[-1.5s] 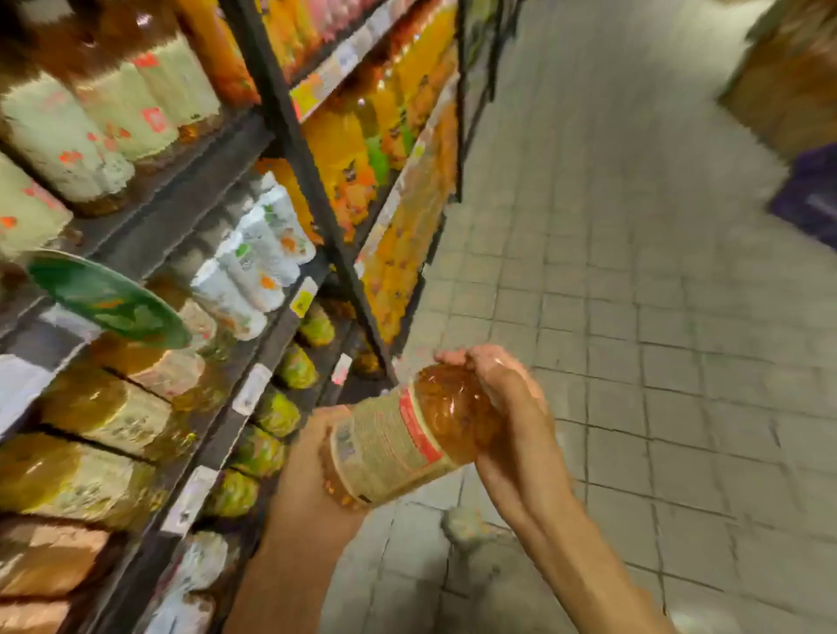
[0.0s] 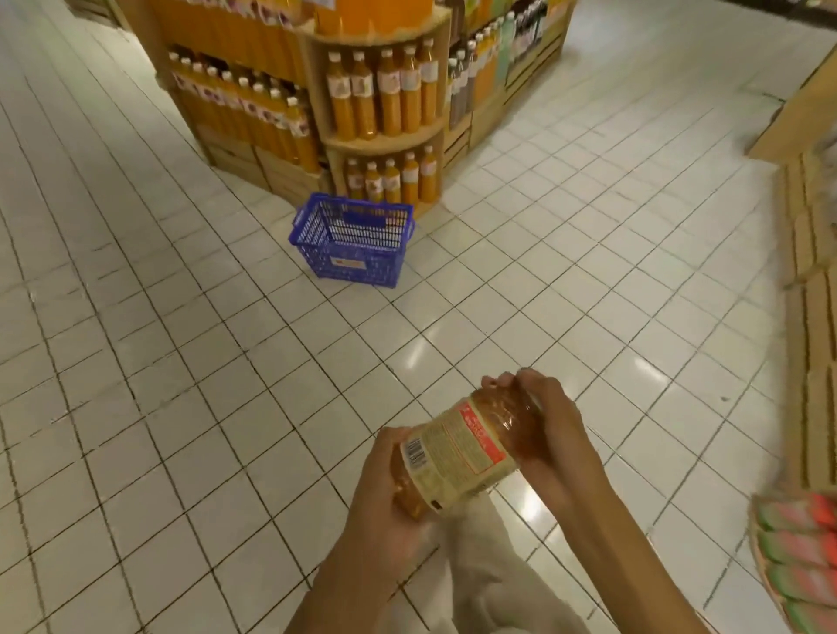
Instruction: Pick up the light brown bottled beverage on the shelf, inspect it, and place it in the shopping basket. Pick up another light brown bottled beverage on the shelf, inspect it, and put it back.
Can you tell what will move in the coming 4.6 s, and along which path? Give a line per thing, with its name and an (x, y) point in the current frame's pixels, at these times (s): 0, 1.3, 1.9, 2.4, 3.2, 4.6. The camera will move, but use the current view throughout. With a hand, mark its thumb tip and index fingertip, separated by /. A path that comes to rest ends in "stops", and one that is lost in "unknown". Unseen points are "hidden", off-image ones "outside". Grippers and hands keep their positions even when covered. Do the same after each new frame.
light brown drink bottle with white cap: (464, 446) (378, 223) (383, 244) hidden hidden hidden
left hand: (429, 438)/(430, 439) (368, 231)/(372, 236) (363, 240)/(367, 242) (395, 83)/(400, 91) (520, 379)/(511, 388) unknown
right hand: (512, 375)/(507, 386) (374, 225)/(378, 220) (380, 246)/(383, 238) (432, 90)/(429, 86) (434, 433)/(442, 439) unknown

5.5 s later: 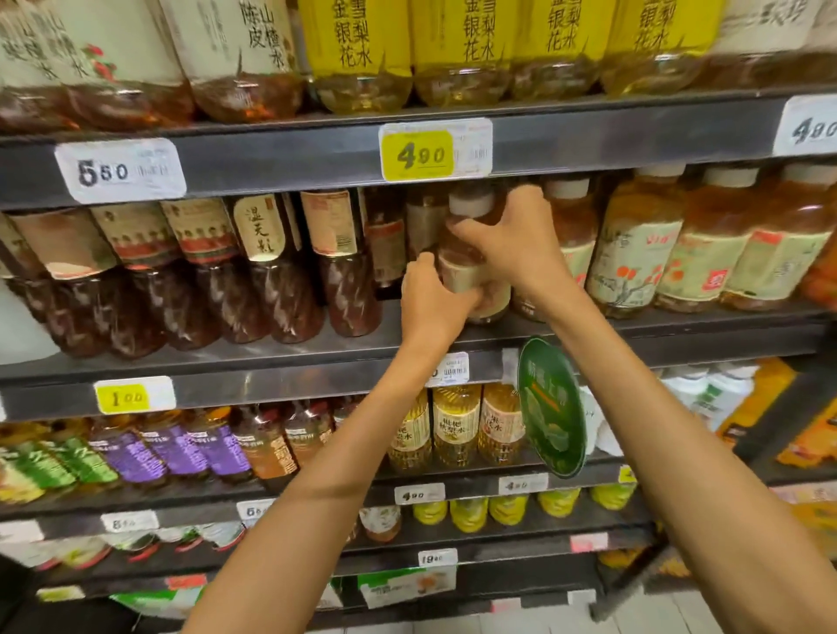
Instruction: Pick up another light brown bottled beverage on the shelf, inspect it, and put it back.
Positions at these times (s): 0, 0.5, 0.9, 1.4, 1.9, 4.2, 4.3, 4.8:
light brown drink bottle with white cap: (472, 259) (399, 380) (344, 510) outside outside outside outside outside
left hand: (482, 284)/(446, 268) (438, 374)/(423, 334) (354, 394)/(435, 403) (396, 445)/(526, 489) (363, 471)/(486, 492) (369, 534)/(485, 467) (382, 546)/(459, 463) (441, 590)/(448, 445)
right hand: (450, 221)/(480, 234) (405, 255)/(398, 269) (399, 299)/(384, 329) (446, 345)/(402, 354) (429, 327)/(397, 353) (424, 280)/(420, 306) (432, 264)/(431, 277) (431, 359)/(390, 317)

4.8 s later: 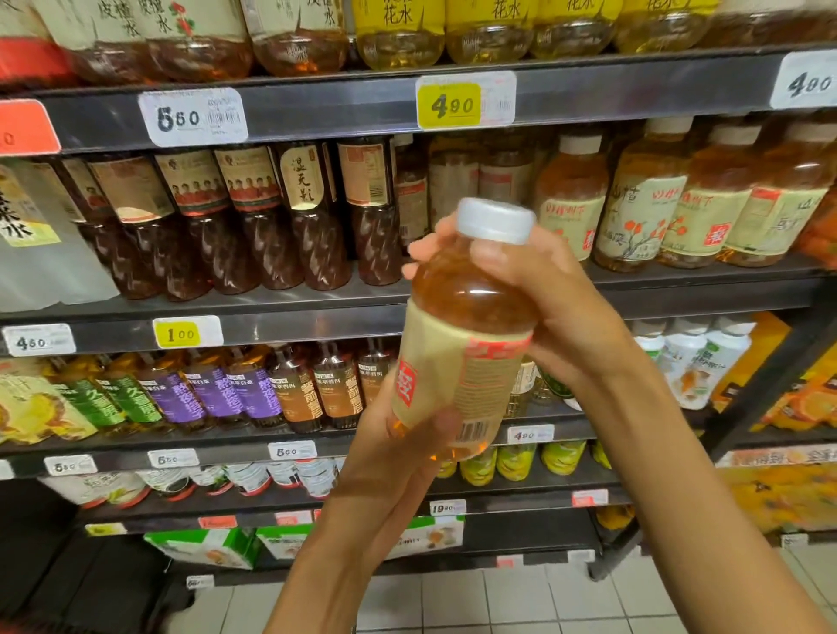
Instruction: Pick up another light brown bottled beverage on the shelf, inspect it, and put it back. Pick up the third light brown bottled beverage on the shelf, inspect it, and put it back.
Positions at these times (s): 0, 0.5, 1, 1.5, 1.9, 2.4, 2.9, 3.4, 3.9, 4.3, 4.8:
light brown drink bottle with white cap: (464, 340) (446, 327) (457, 338) (455, 327) (457, 342) (473, 353) (469, 354) (472, 298) (483, 234) (481, 224) (482, 216)
left hand: (475, 418)/(473, 351) (483, 369)/(432, 287) (458, 431)/(448, 343) (481, 429)/(468, 346) (483, 396)/(474, 342) (441, 323)/(537, 359) (472, 382)/(490, 365) (444, 277)/(509, 306) (496, 254)/(480, 244) (507, 266)/(461, 229) (496, 264)/(461, 242)
right hand: (468, 255)/(431, 231) (417, 359)/(404, 277) (417, 332)/(398, 274) (462, 199)/(425, 220) (453, 194)/(419, 229) (467, 205)/(439, 233) (450, 195)/(434, 228) (455, 188)/(443, 212) (464, 149)/(467, 176) (456, 167)/(470, 198) (472, 182)/(481, 191)

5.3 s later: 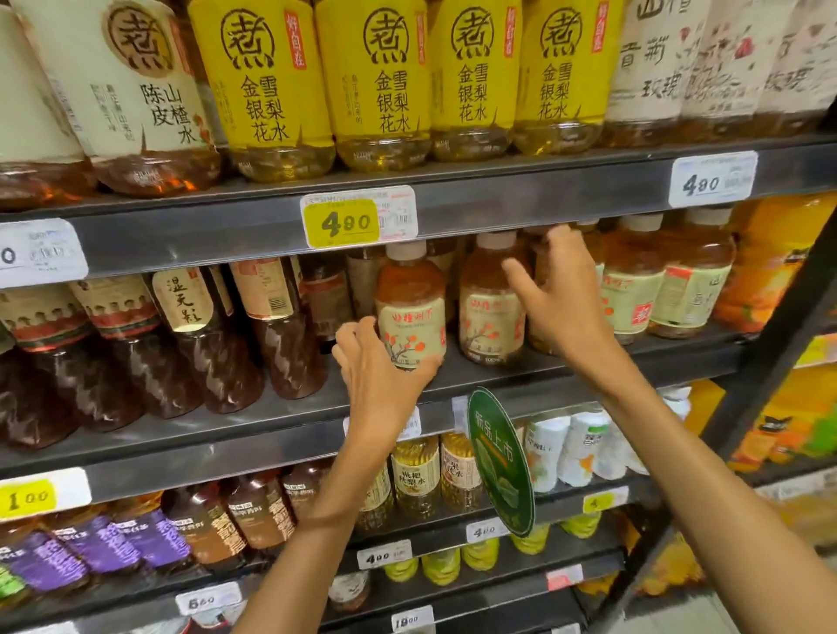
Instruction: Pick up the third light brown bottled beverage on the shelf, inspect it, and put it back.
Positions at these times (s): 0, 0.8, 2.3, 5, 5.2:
light brown drink bottle with white cap: (411, 311) (460, 314) stops
light brown drink bottle with white cap: (492, 303) (571, 319) (680, 393) (662, 370) (639, 372)
left hand: (435, 352)/(378, 318) (546, 355)/(513, 302) (748, 472)/(642, 407) (684, 410)/(564, 367) (594, 393)/(550, 359)
right hand: (507, 259)/(518, 259) (557, 276)/(559, 244) (657, 229)/(596, 246) (723, 303)/(671, 218) (721, 375)/(634, 280)

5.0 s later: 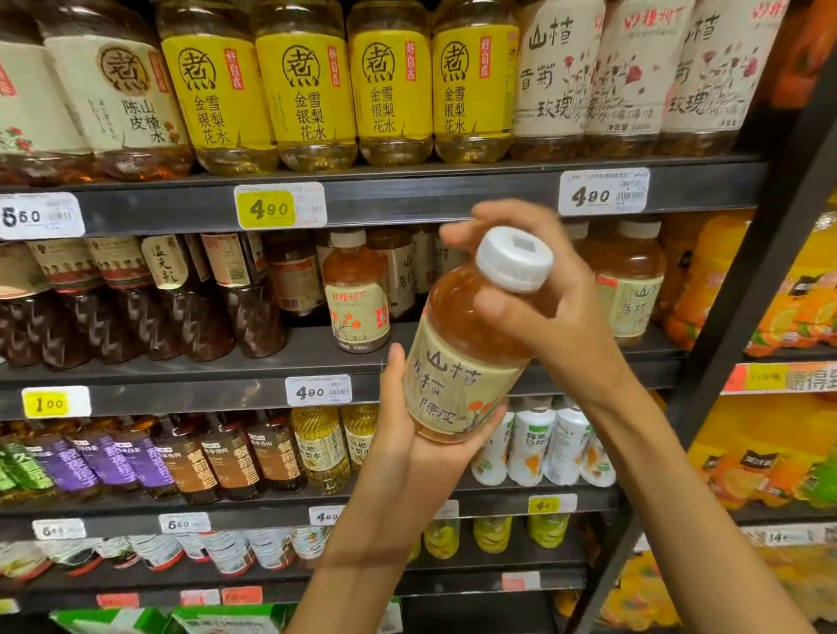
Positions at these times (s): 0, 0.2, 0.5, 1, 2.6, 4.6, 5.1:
light brown drink bottle with white cap: (471, 342) (472, 348) (487, 347) (486, 335) (505, 364) (473, 374) (474, 371)
left hand: (467, 372)/(446, 347) (450, 366)/(440, 339) (422, 351)/(442, 317) (501, 410)/(477, 347) (516, 400)/(552, 392) (437, 355)/(484, 372) (500, 504)/(473, 405)
right hand: (471, 281)/(476, 215) (462, 337)/(451, 266) (490, 343)/(468, 283) (488, 242)/(447, 242) (497, 237)/(445, 262) (466, 269)/(446, 282) (450, 292)/(435, 241)

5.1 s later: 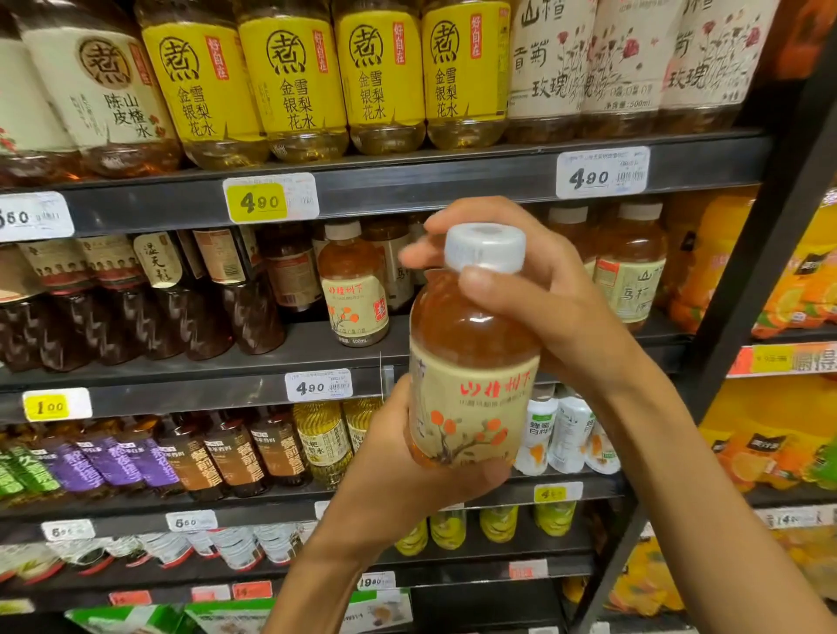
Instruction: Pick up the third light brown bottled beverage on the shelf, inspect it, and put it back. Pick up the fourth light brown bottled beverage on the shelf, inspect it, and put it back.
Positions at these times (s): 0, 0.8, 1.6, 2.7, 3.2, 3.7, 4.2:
light brown drink bottle with white cap: (472, 359) (508, 382) (483, 361) (498, 323) (449, 306) (430, 292) (426, 284)
left hand: (503, 493)/(473, 394) (527, 506)/(487, 379) (498, 406)/(513, 380) (523, 387)/(475, 336) (472, 351)/(411, 318) (452, 338)/(396, 303) (441, 314)/(388, 296)
right hand: (444, 278)/(428, 226) (504, 328)/(459, 291) (498, 238)/(456, 256) (496, 248)/(472, 256) (424, 295)/(437, 240) (408, 282)/(436, 260) (436, 263)/(453, 252)

